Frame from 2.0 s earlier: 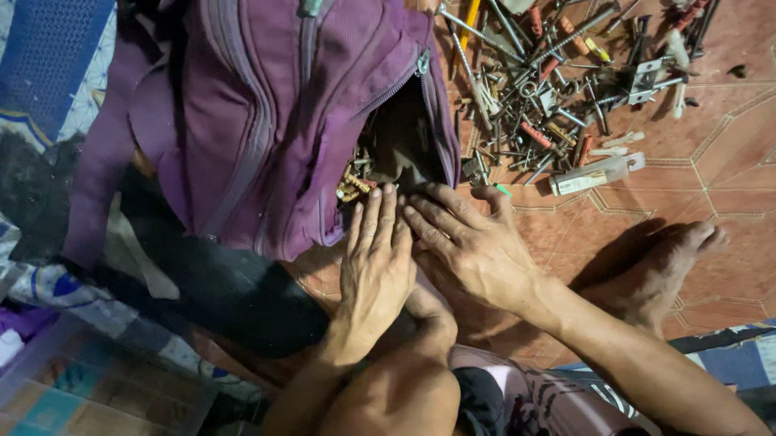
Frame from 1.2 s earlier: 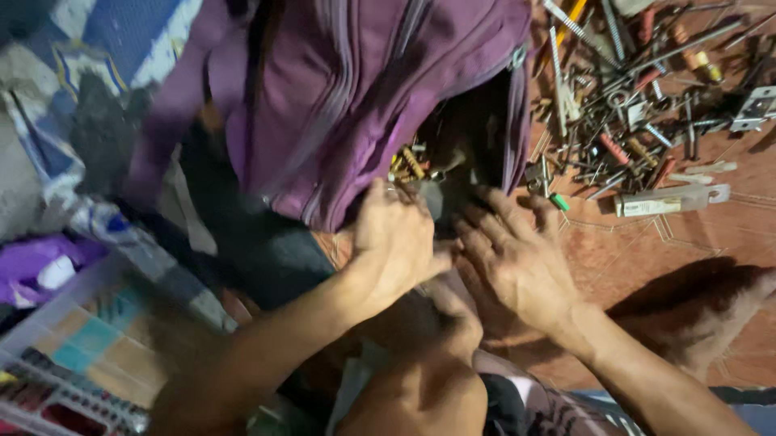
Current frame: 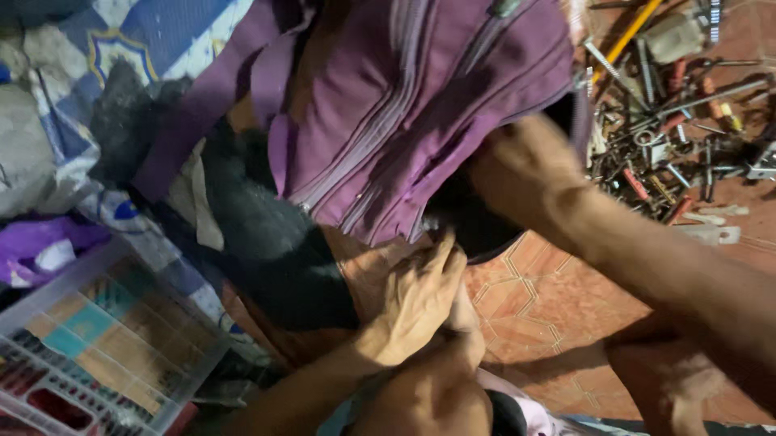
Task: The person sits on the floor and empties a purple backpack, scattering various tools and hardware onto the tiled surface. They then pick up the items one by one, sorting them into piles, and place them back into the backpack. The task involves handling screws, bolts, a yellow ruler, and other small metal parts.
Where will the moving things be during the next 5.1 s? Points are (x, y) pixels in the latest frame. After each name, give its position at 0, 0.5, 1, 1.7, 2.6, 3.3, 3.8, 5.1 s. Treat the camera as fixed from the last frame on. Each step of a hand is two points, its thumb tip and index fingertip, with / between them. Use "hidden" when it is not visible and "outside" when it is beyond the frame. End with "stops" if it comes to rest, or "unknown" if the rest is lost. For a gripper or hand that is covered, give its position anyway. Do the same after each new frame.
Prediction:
purple backpack: (418, 103) (413, 117) (425, 120) (427, 125) (471, 81) (460, 97) stops
yellow pencil: (624, 39) (624, 39) (624, 39) (624, 39) (624, 39) (624, 39) outside (454, 154)
bunch of screws, nails and wall plugs: (667, 133) (667, 133) (667, 133) (667, 133) (667, 133) (633, 149) (615, 148) (644, 158)
left hand: (445, 277)/(451, 252) (448, 268)/(438, 220) (462, 252)/(439, 192) (438, 250)/(435, 200) (407, 194)/(403, 196) (572, 223)/(581, 187) (640, 99)/(692, 12) (473, 198)/(463, 174)
right hand: (503, 185)/(487, 153) (529, 261)/(497, 216) (541, 246)/(517, 218) (526, 250)/(515, 226) (631, 283)/(748, 245) (662, 221)/(705, 196) (659, 148)/(719, 91) (708, 243)/outside

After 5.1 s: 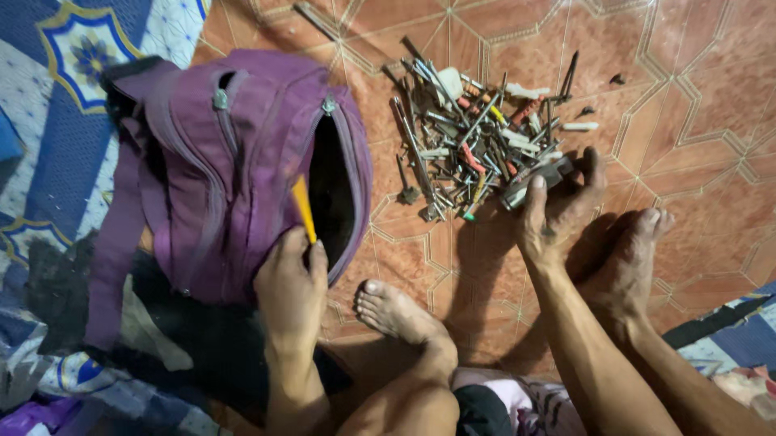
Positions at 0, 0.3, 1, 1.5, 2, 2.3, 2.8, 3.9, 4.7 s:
yellow pencil: (304, 212) (316, 176) (326, 188) (326, 188) (326, 188) (326, 188) (326, 188) hidden hidden
bunch of screws, nails and wall plugs: (479, 139) (483, 142) (484, 139) (476, 127) (467, 132) (453, 132) (488, 135) (473, 147) (465, 208)
white plastic block: (449, 84) (449, 84) (449, 84) (449, 84) (433, 96) (423, 86) (519, 149) stops
left hand: (318, 238)/(305, 225) (328, 227)/(318, 213) (331, 240)/(319, 213) (436, 215)/(391, 165) (441, 183)/(394, 128) (428, 157)/(403, 116) (476, 149)/(485, 124) (316, 214)/(263, 160) (395, 225)/(371, 194)
right hand: (540, 180)/(597, 152) (528, 174)/(578, 145) (508, 166)/(573, 135) (485, 150)/(553, 86) (497, 143)/(547, 95) (470, 111)/(471, 84) (504, 141)/(507, 132) (325, 291)/(318, 239) (453, 135)/(437, 106)

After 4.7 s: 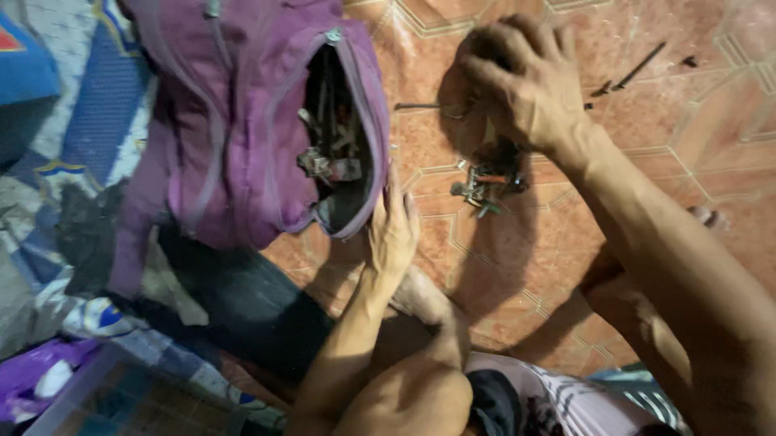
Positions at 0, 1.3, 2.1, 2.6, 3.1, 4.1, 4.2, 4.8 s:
bunch of screws, nails and wall plugs: (487, 170) (496, 128) (500, 131) (497, 125) stops
small dark screw: hidden hidden hidden hidden (565, 129) (586, 133) (588, 133) (611, 117)
left hand: (413, 189)/(391, 153) (419, 166)/(412, 116) (475, 193)/(478, 91) (482, 181)/(481, 98) (481, 181)/(479, 99) (480, 182)/(477, 103) stops
right hand: (481, 92)/(466, 59) (536, 183)/(541, 141) (552, 140)/(577, 119) (528, 184)/(532, 149) (553, 140)/(566, 127) (595, 137)/(597, 121) (597, 141)/(599, 123) (615, 126)/(624, 113)

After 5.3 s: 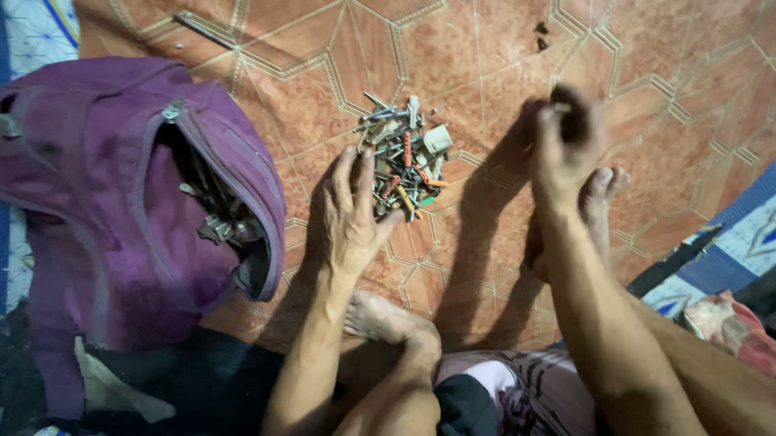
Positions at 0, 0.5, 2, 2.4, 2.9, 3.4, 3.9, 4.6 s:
bunch of screws, nails and wall plugs: (400, 157) (400, 157) (402, 171) (417, 162) (417, 185) (217, 204) stops
white plastic block: (436, 139) (442, 161) (461, 188) (444, 178) (352, 193) (241, 212) (247, 199) (247, 199)
dark flat wrench: hidden hidden hidden hidden (341, 187) (341, 187) (374, 173) (397, 159)
left hand: (401, 218)/(366, 148) (393, 224)/(366, 169) (374, 236)/(335, 149) (384, 203)/(379, 141) (393, 225)/(368, 178) (207, 276)/(154, 216) (345, 154)/(322, 112) (372, 205)/(361, 157)
right hand: (544, 110)/(558, 89) (436, 162)/(437, 141) (431, 223)/(473, 155) (431, 211)/(434, 155) (413, 235)/(404, 176) (259, 293)/(225, 221) (414, 156)/(382, 121) (420, 206)/(442, 147)

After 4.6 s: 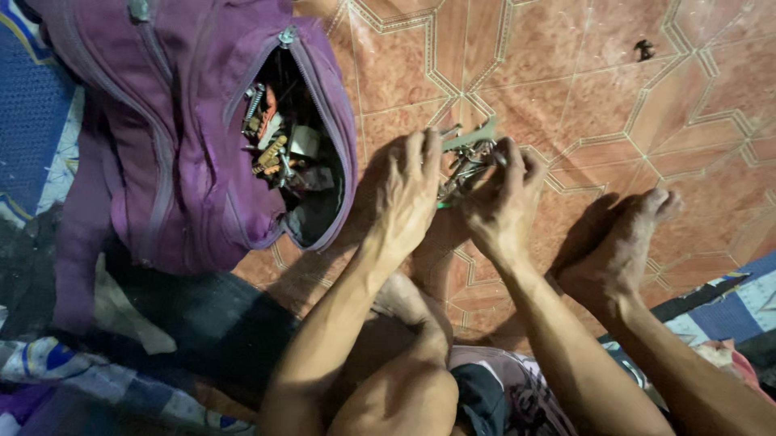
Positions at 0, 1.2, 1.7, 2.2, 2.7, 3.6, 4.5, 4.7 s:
dark flat wrench: (468, 138) (445, 98) (445, 98) (445, 98) (447, 132) (455, 151) (454, 180) (453, 183)
small silver wrench: hidden (460, 154) (460, 154) (460, 154) (462, 153) (465, 151) (471, 175) (470, 170)
left hand: (423, 180)/(430, 128) (336, 263)/(322, 222) (438, 248)/(424, 216) (460, 203)/(463, 189) (430, 110)/(436, 91) (459, 143)/(452, 141) (429, 150)/(436, 147) (431, 152)/(438, 148)
right hand: (471, 192)/(514, 137) (358, 254)/(352, 204) (494, 212)/(520, 192) (502, 235)/(513, 215) (459, 182)/(456, 163) (469, 147)/(472, 125) (480, 179)/(481, 163) (484, 175)/(479, 153)

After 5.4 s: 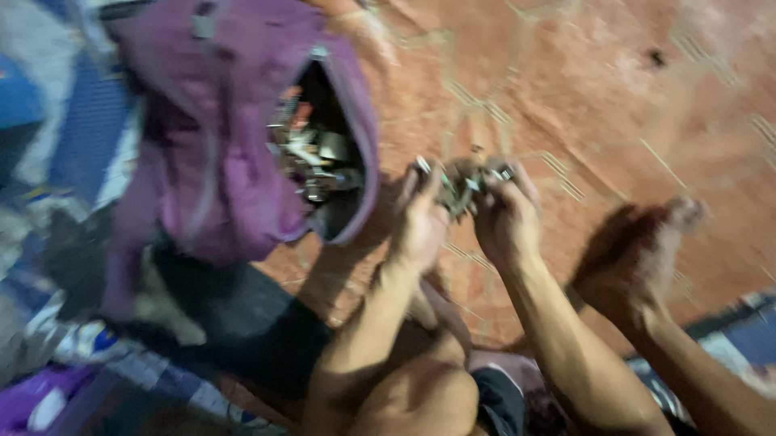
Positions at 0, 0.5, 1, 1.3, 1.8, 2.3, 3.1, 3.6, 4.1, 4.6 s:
purple backpack: (242, 131) (242, 131) (242, 131) (242, 131) (242, 131) (242, 131) (232, 139) (245, 128) (234, 151) (237, 149)
dark flat wrench: (455, 194) (272, 170) (285, 186) (285, 186) (285, 186) (285, 186) (285, 186) (285, 186) hidden hidden
small silver wrench: (487, 179) (296, 187) (296, 187) (296, 187) (296, 187) (296, 187) (296, 187) (296, 187) hidden hidden
green wall plug: (446, 182) (242, 142) (265, 139) (265, 139) (265, 139) (265, 139) (265, 139) (265, 139) hidden hidden
thin metal strip: (363, 7) (363, 7) (363, 7) (363, 7) outside (359, 27) hidden hidden hidden hidden
left hand: (436, 170)/(448, 161) (273, 192)/(246, 152) (456, 210)/(446, 181) (459, 203)/(462, 198) (289, 216)/(261, 190) (271, 100)/(259, 71) (318, 2)/outside (308, 10)/outside (303, 88)/(299, 76) (303, 275)/(302, 272)
right hand: (492, 182)/(494, 171) (323, 265)/(312, 207) (480, 157)/(477, 143) (419, 215)/(418, 206) (323, 4)/outside (334, 48)/(322, 25) (339, 49)/(324, 34) (341, 49)/(326, 25) (321, 40)/(312, 26) (314, 26)/(307, 14)

